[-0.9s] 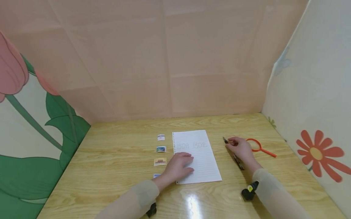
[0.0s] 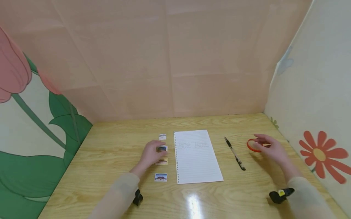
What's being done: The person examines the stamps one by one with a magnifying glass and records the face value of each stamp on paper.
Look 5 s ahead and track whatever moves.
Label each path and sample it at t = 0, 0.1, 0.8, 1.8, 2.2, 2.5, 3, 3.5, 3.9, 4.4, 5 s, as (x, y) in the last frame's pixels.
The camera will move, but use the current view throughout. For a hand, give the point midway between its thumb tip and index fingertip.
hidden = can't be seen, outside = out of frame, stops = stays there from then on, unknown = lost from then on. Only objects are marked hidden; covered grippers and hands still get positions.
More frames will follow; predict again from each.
red magnifying glass: (259, 148) (259, 148) (259, 148) (259, 148) (262, 148) (261, 148) (256, 143) (222, 142) (200, 141) (182, 146) (171, 149)
left hand: (173, 148) (172, 148) (169, 148) (169, 148) (169, 148) (169, 148) (169, 148) (169, 148) (167, 148) stops
right hand: (261, 140) (264, 140) (271, 142) (274, 150) (273, 151) (273, 151) (267, 145) (234, 143) (211, 143) (192, 147) (182, 148)

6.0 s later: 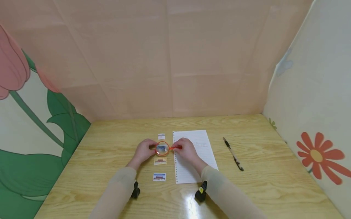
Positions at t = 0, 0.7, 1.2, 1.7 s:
red magnifying glass: (168, 148) (169, 148) (177, 146) hidden
right hand: (179, 149) (179, 148) (188, 148) unknown

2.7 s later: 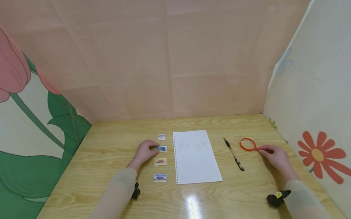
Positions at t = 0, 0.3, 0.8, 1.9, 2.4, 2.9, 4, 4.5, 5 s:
black pen: (234, 154) (234, 154) (234, 154) (233, 154) (233, 154) (229, 152) (213, 151) (212, 145) (205, 144)
right hand: (266, 149) (265, 148) (246, 142) (234, 146) (235, 146) (230, 143) (215, 141) (208, 141) (198, 144)

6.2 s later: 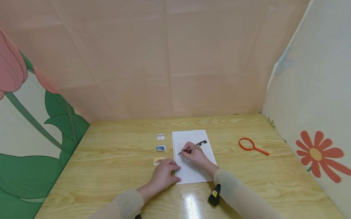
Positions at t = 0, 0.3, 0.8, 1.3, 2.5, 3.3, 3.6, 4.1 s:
right hand: (189, 152) (189, 153) (189, 156) (191, 156) (191, 153) (193, 157) (196, 156) (195, 152)

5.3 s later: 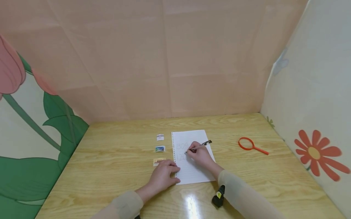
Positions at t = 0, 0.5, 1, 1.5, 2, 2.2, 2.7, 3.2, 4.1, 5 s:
black pen: (198, 147) (200, 148) (205, 147) (201, 147) (203, 147) (200, 149) (205, 148) (202, 148) (203, 150) (209, 150)
right hand: (196, 152) (197, 153) (201, 152) (199, 152) (200, 152) (198, 153) (202, 153) (200, 153) (201, 155) (204, 154)

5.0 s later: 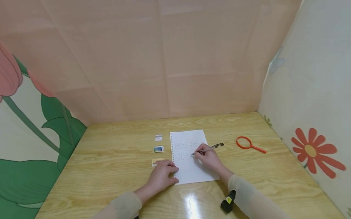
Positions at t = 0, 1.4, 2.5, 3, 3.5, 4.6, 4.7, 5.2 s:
black pen: (207, 149) (225, 150) (233, 154) (232, 153) (229, 155) stops
right hand: (203, 154) (217, 148) (233, 141) (232, 141) (229, 143) (232, 144) (235, 143) (249, 143)

